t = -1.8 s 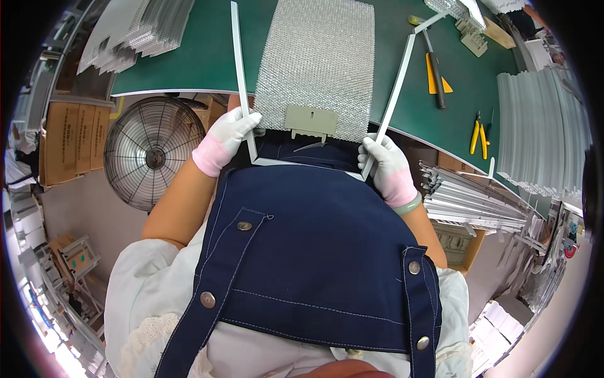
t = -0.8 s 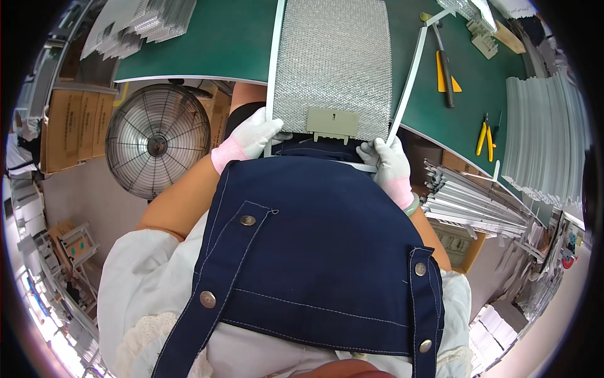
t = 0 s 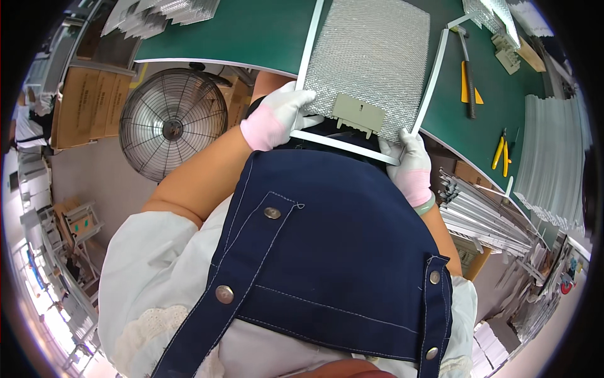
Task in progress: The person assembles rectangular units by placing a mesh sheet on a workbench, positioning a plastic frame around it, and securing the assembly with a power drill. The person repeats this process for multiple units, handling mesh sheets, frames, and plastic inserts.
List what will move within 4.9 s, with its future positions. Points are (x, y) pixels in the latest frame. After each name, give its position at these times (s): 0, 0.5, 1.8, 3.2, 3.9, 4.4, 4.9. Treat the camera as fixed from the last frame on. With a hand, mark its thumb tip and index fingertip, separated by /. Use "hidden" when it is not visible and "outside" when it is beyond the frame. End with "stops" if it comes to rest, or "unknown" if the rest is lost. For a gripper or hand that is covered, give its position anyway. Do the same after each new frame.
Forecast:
silver frame strip: (432, 83) (431, 84) (431, 90) (439, 98) (482, 78) (486, 72) (518, 53)
metal mesh sheet with plastic insert: (368, 64) (367, 72) (363, 81) (367, 78) (398, 42) (396, 13) (420, 6)
left hand: (311, 93)/(318, 85) (307, 93)/(317, 85) (309, 120)/(319, 100) (315, 86)/(325, 83) (331, 41)/(336, 33) outside outside
right hand: (406, 129)/(402, 123) (402, 134)/(395, 126) (389, 136)/(380, 132) (416, 123)/(406, 121) (437, 121)/(434, 99) (441, 125)/(436, 95) (493, 117)/(473, 78)

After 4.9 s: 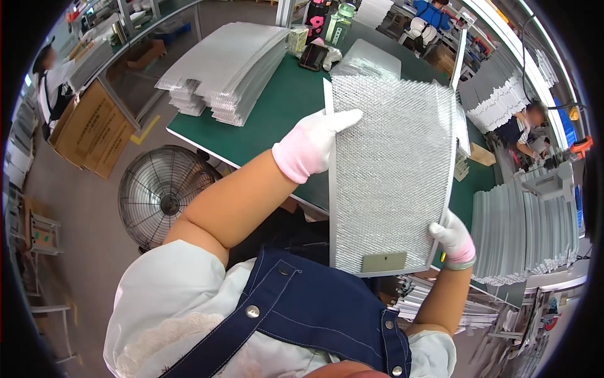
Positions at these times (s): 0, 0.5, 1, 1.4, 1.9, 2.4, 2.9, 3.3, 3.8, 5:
silver frame strip: (450, 180) (443, 185) (420, 220) (419, 216) (415, 211) (401, 201) (380, 198) (372, 190) (382, 191) (380, 200)
metal mesh sheet with plastic insert: (390, 172) (385, 205) (361, 255) (362, 245) (355, 246) (354, 244) (345, 242) (341, 245) (350, 235) (353, 233)
left hand: (358, 115)/(371, 108) (333, 193)/(351, 188) (392, 224)/(411, 199) (409, 225)/(396, 208) (398, 212)/(391, 198) (386, 202)/(376, 190) (359, 194)/(348, 185) (361, 191)/(353, 182) (350, 177)/(337, 172) (356, 185)/(351, 180)
right hand: (431, 225)/(422, 200) (442, 242)/(428, 220) (427, 249)/(416, 235) (419, 225)/(432, 229) (413, 221)/(428, 228) (402, 212)/(407, 211) (391, 211)/(400, 217) (371, 197)/(379, 197) (433, 190)/(429, 193) (414, 204)/(417, 193)

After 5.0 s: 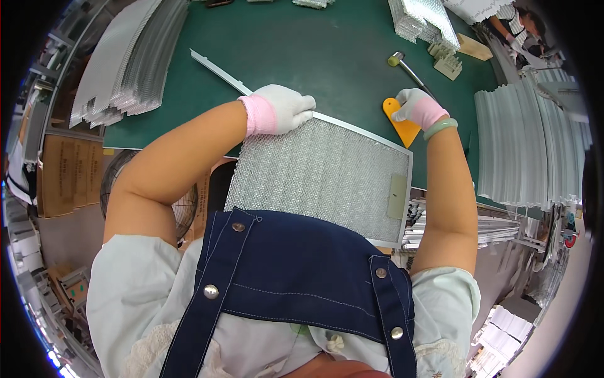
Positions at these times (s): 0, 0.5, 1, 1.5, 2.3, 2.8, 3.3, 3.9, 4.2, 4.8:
silver frame strip: (346, 125) (341, 124) (332, 120) (328, 121) (301, 121) (306, 126) (330, 105) (311, 89) (313, 91) (302, 94)
metal mesh sheet with plastic insert: (323, 175) (308, 175) (303, 171) (310, 177) (304, 181) (302, 187) (303, 174) (301, 178) (302, 182) (292, 186)
yellow plastic scraper: (402, 124) (316, 134) (309, 126) (354, 97) (369, 108) stops
left hand: (309, 115)/(303, 110) (309, 112)/(304, 112) (307, 112)/(306, 115) (309, 117)/(304, 115) (280, 121)/(265, 121) (277, 133)/(272, 121) (266, 114)/(260, 112) (272, 131)/(274, 138) (270, 143)/(281, 141) (268, 113)/(276, 115)
right hand: (397, 117)/(400, 102) (333, 163)/(329, 148) (327, 147)/(322, 133) (348, 114)/(360, 102) (315, 124)/(327, 133) (321, 134)/(335, 143) (356, 124)/(361, 133) (325, 99)/(325, 98) (329, 105)/(328, 105) (319, 106)/(321, 101)

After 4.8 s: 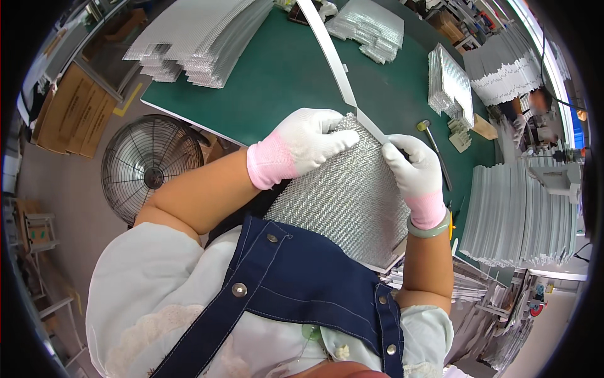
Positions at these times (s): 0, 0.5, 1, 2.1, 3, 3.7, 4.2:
silver frame strip: (377, 133) (375, 142) (462, 165) (451, 167) (473, 184) (477, 175) (443, 231)
metal mesh sheet with plastic insert: (344, 200) (339, 202) (453, 98) (416, 113) (441, 131) (444, 128) (413, 187)
left hand: (354, 137)/(352, 141) (354, 139)/(350, 141) (389, 103)/(393, 75) (331, 136)/(338, 121) (449, 75)/(445, 72) (446, 74)/(443, 67) (434, 146)/(434, 135)
right hand: (384, 146)/(381, 143) (376, 158)/(375, 153) (489, 146)/(502, 137) (382, 171)/(387, 159) (509, 151)/(506, 144) (498, 142)/(513, 119) (473, 188)/(481, 164)

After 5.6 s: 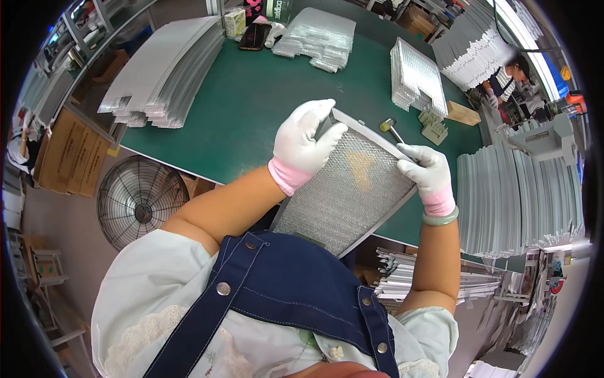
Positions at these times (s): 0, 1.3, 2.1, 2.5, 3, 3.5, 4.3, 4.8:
silver frame strip: (387, 215) (370, 231) (400, 217) (316, 91) (332, 90) (334, 92) (338, 81) (353, 80)
metal mesh sheet with plastic insert: (344, 191) (335, 199) (385, 180) (312, 97) (316, 100) (314, 104) (328, 86) (342, 86)
small black-handled hammer: (399, 139) (399, 139) (399, 139) (399, 139) (402, 145) (497, 206) (408, 188) (408, 188)
orange power drill with gray screw feeder: (549, 138) (549, 138) (549, 138) (549, 138) (549, 138) (549, 138) (549, 138) (536, 67)
left hand: (340, 132)/(331, 103) (345, 144)/(351, 116) (374, 147)/(384, 89) (367, 199)/(364, 155) (362, 193)/(354, 168) (367, 191)/(351, 167) (368, 182)/(363, 159) (383, 181)/(385, 156)
right hand: (398, 166)/(398, 148) (370, 148)/(376, 128) (429, 153)/(435, 131) (342, 196)/(353, 174) (408, 162)/(416, 160) (466, 220)/(480, 194) (481, 166)/(485, 158) unknown

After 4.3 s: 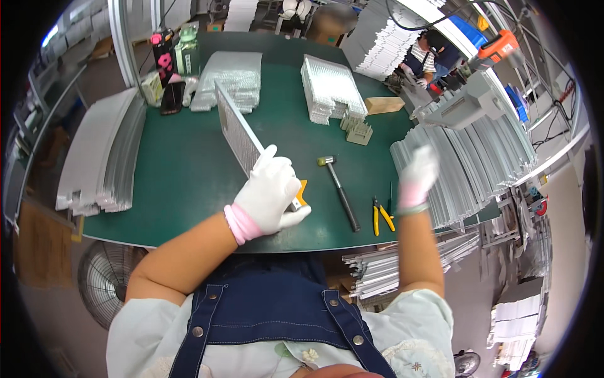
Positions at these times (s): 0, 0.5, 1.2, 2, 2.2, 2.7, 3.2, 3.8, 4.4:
silver frame strip: (249, 132) (262, 127) (274, 127) (275, 129) (276, 128) (280, 124) (284, 128) (289, 126) (247, 197)
metal mesh sheet with plastic insert: (241, 142) (252, 138) (252, 152) (251, 152) (251, 153) (253, 151) (258, 151) (264, 148) (214, 208)
orange power drill with gray screw feeder: (470, 97) (435, 46) (421, 126) (423, 159) (403, 138) (396, 113) (394, 115) (410, 118) (417, 132)
left hand: (302, 212)/(290, 195) (315, 207)/(310, 185) (336, 200)/(318, 184) (336, 201)/(317, 185) (335, 199)/(317, 186) (341, 195)/(323, 185) (340, 194)/(323, 183) (340, 196)/(331, 180) (275, 233)/(274, 215)
right hand: (412, 154)/(414, 144) (466, 32)/(458, 21) (488, 96)/(481, 73) (497, 101)/(481, 83) (457, 75)/(441, 63) (432, 81)/(421, 79) (428, 85)/(416, 83) (431, 94)/(420, 91) (455, 85)/(449, 83)

